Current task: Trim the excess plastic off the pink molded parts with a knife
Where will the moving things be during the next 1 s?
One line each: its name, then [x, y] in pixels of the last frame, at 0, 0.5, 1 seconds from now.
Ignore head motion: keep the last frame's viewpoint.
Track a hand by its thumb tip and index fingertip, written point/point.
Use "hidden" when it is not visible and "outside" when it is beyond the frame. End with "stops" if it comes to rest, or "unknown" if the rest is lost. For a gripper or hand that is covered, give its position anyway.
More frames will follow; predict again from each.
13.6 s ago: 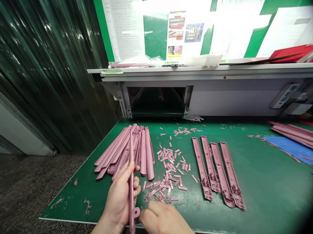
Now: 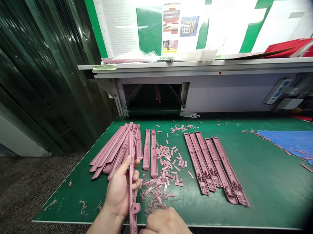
pink molded plastic part: [132, 180] [133, 178] [139, 181]
left hand: [132, 157]/[136, 159] [131, 157]/[139, 154] [149, 158]/[146, 151]

